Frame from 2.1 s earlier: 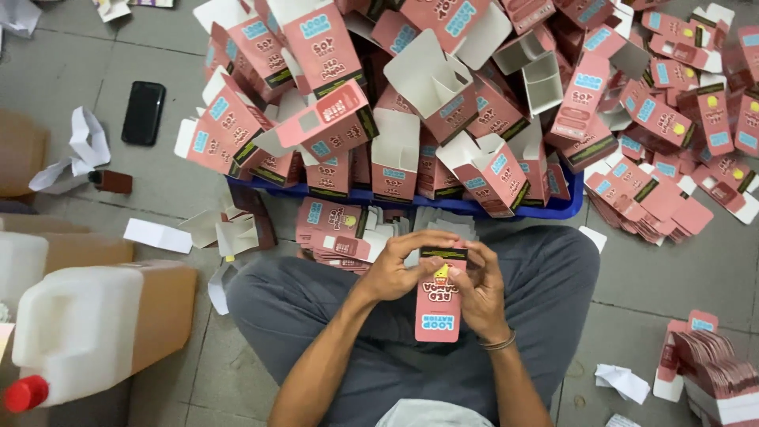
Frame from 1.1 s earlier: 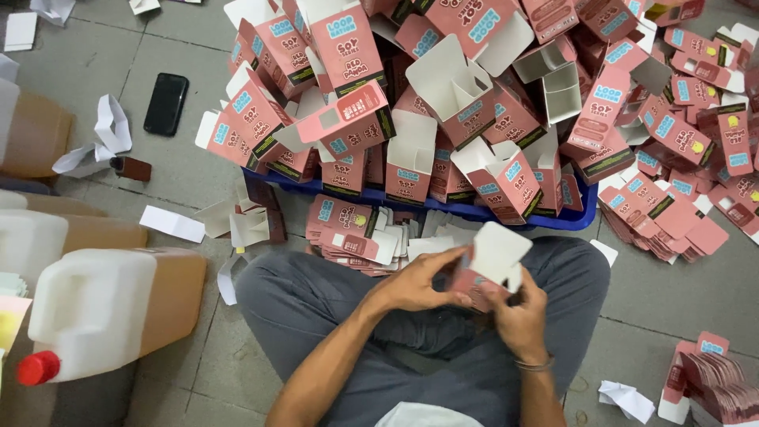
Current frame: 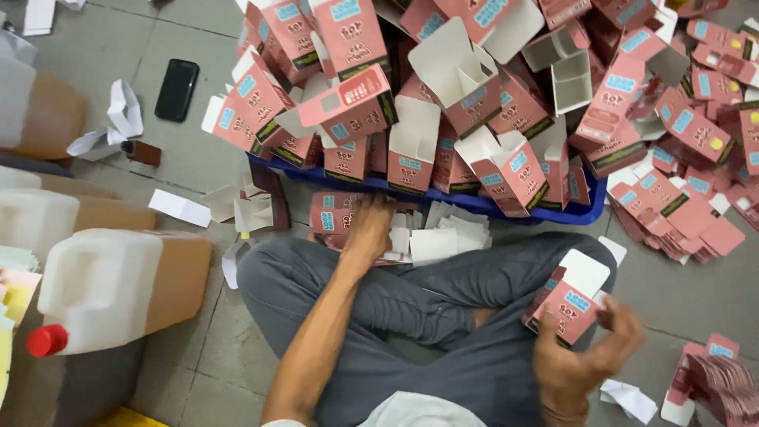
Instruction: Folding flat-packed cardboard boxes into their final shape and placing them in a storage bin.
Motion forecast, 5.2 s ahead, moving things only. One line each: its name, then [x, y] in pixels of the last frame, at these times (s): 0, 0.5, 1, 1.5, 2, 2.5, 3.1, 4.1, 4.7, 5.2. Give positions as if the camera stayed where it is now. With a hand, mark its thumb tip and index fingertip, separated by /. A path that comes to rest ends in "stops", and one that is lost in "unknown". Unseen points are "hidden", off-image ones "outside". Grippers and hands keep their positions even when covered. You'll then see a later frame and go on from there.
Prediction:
pink cardboard box: [567, 304] [563, 297] [563, 297] [563, 297] [563, 297] [564, 289] [564, 310] [583, 320] [583, 320] [547, 305]
pink cardboard box: hidden [396, 229] [421, 251] [414, 248] [401, 239] [403, 242] [393, 242] stops
white cardboard insert: hidden hidden hidden hidden hidden hidden hidden [476, 282] [435, 271] [437, 270]
left hand: [379, 228]/[393, 205] [390, 223]/[386, 212] [390, 231]/[405, 207] [412, 242]/[393, 198] [412, 253]/[382, 189] [405, 250]/[387, 186] [418, 252]/[427, 232] [471, 306]/[461, 245] [424, 294]/[420, 254] [428, 278]/[431, 235]
right hand: [552, 305]/[606, 295] [416, 294]/[449, 256] [385, 291]/[453, 231] [394, 286]/[420, 236] [414, 286]/[448, 234] [518, 311]/[535, 300] [569, 310]/[602, 322] [470, 297]/[482, 261] [485, 314]/[533, 274] [514, 315]/[561, 295]

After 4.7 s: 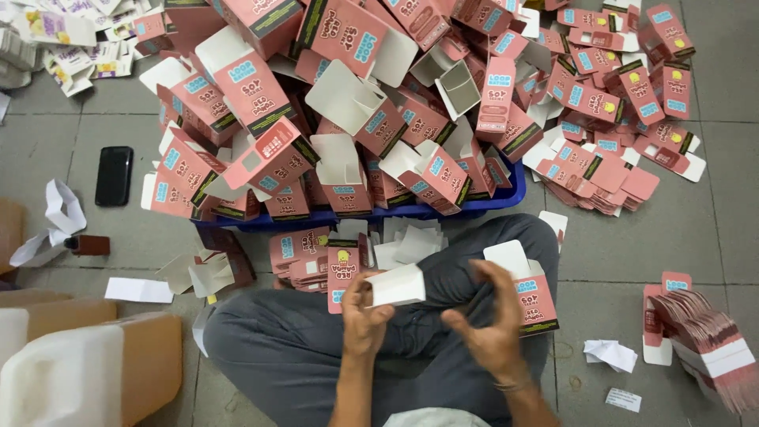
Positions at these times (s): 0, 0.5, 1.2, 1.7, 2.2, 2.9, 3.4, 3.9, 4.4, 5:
pink cardboard box: [530, 297] [506, 293] [445, 268] [440, 264] [444, 267] [441, 273] [415, 265] outside hidden hidden
white cardboard insert: [395, 287] [397, 286] [431, 258] [444, 271] [443, 276] [441, 281] [416, 263] hidden hidden hidden
left hand: [389, 311]/[379, 275] [388, 296]/[385, 255] [446, 282]/[427, 232] [462, 300]/[454, 250] [466, 302]/[456, 268] [429, 301]/[414, 253] [405, 301]/[396, 247] [222, 37]/[193, 22] outside [310, 229]/[307, 240]
right hand: [442, 314]/[475, 266] [480, 310]/[519, 280] [415, 287]/[452, 253] [412, 292]/[447, 255] [414, 290]/[450, 253] [404, 307]/[462, 255] [437, 340]/[494, 241] [482, 269]/[503, 242] [481, 272]/[496, 247] [478, 268]/[488, 252]

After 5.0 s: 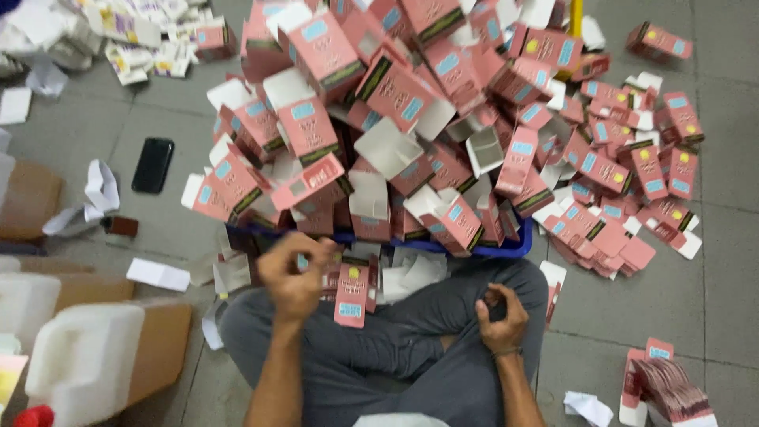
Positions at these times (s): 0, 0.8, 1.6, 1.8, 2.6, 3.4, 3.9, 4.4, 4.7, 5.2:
pink cardboard box: [351, 291] [354, 285] [406, 328] [405, 340] [412, 345] [418, 348] [415, 357] [442, 343] [463, 319] [511, 312]
left hand: [330, 245]/[326, 256] [369, 301]/[336, 261] [397, 357]/[387, 298] [391, 358]/[384, 318] [405, 355]/[399, 328] [408, 331]/[415, 318] [415, 327]/[420, 317] [435, 348]/[435, 314] [450, 350]/[441, 306] [415, 282]/[403, 258]
right hand: [479, 301]/[491, 287] [466, 299]/[475, 293] [402, 340]/[422, 284] [404, 357]/[416, 317] [410, 356]/[440, 319] [415, 351]/[437, 324] [413, 348]/[430, 323] [447, 310]/[437, 291] [462, 356]/[482, 314] [523, 308]/[564, 295]

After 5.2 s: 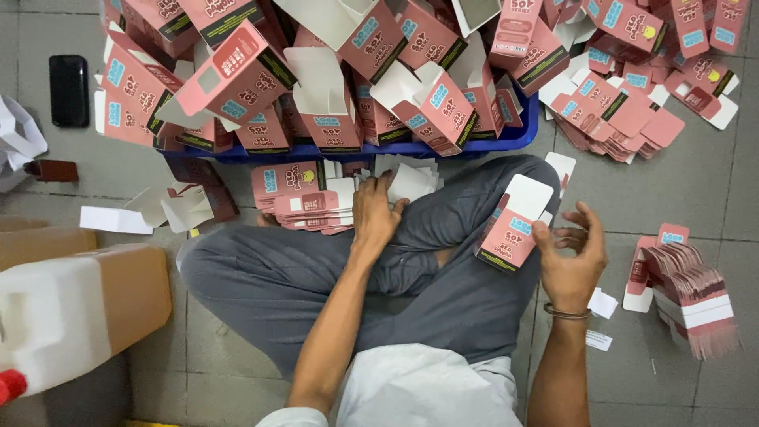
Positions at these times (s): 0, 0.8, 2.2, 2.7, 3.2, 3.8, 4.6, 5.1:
pink cardboard box: [514, 229] [514, 229] [461, 238] [419, 259] [432, 263] [455, 269] [447, 279] [427, 263]
white cardboard insert: hidden [426, 236] [393, 254] [405, 260] [439, 272] [456, 284] [435, 273] [423, 267]
left hand: [406, 200]/[392, 173] [425, 269]/[404, 217] [389, 282]/[377, 219] [418, 289]/[398, 236] [445, 295]/[439, 258] [455, 293]/[449, 276] [428, 290]/[435, 281] [419, 301]/[406, 248]
right hand: [530, 223]/[579, 204] [427, 250]/[438, 206] [425, 271]/[466, 234] [403, 280]/[434, 241] [418, 299]/[438, 242] [429, 297]/[450, 247] [431, 277]/[456, 259] [419, 298]/[443, 238]

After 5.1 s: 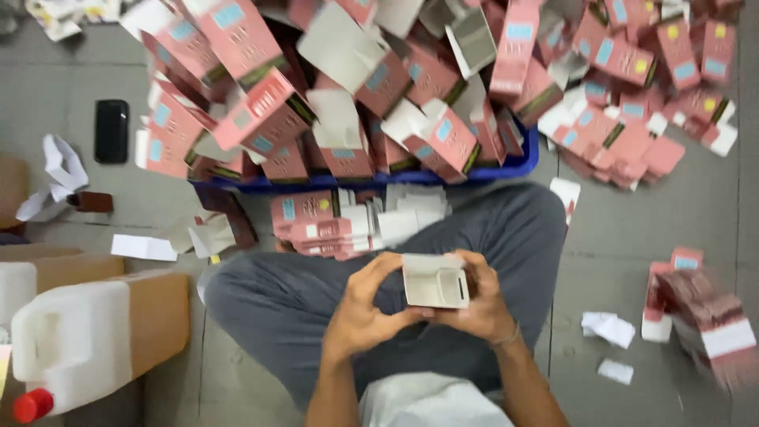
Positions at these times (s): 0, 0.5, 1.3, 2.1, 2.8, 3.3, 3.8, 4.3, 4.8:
pink cardboard box: [435, 281] [352, 131] hidden hidden hidden hidden hidden hidden hidden
pink cardboard box: hidden hidden hidden hidden [366, 223] [444, 219] [435, 232] [417, 253] [416, 269]
left hand: [427, 317]/[415, 266] [357, 163]/[339, 135] [535, 207]/[542, 158] [313, 216]/[319, 206] [354, 257]/[352, 195] [457, 245]/[428, 211] [433, 256]/[423, 215] [415, 246]/[414, 231] [410, 231]/[411, 229]
right hand: [428, 318]/[450, 259] [478, 243]/[486, 212] [473, 237]/[477, 218] [475, 245]/[483, 230] [467, 248]/[475, 228] [432, 265]/[477, 232] [439, 246]/[454, 224] [430, 257]/[432, 235] [428, 253]/[432, 233]

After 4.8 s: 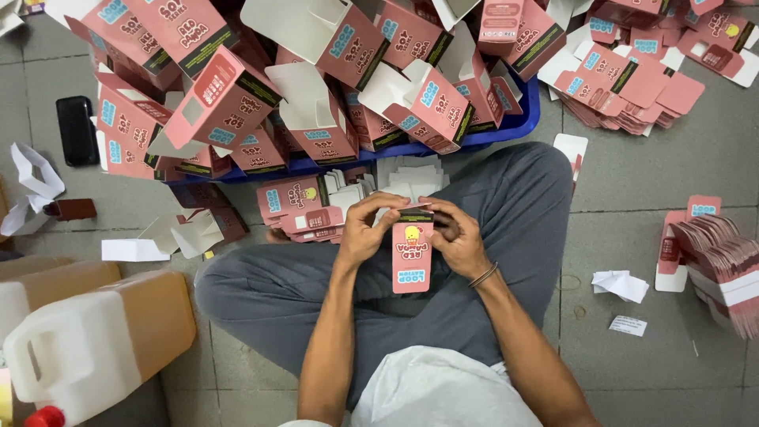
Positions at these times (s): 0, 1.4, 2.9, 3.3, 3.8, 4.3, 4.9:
pink cardboard box: [412, 249] [409, 249] [423, 255] [428, 246] [471, 230] [523, 222] [523, 222]
left hand: [400, 210]/[402, 207] [401, 210]/[409, 205] [425, 221]/[423, 213] [414, 275]/[418, 196] [453, 265]/[450, 232] [382, 211]/[377, 176] [368, 198]/[372, 197]
right hand: [423, 231]/[426, 208] [419, 235]/[424, 199] [428, 218]/[427, 210] [436, 210]/[430, 191] [459, 248]/[482, 238] [536, 214]/[608, 185] [401, 229]/[422, 203]

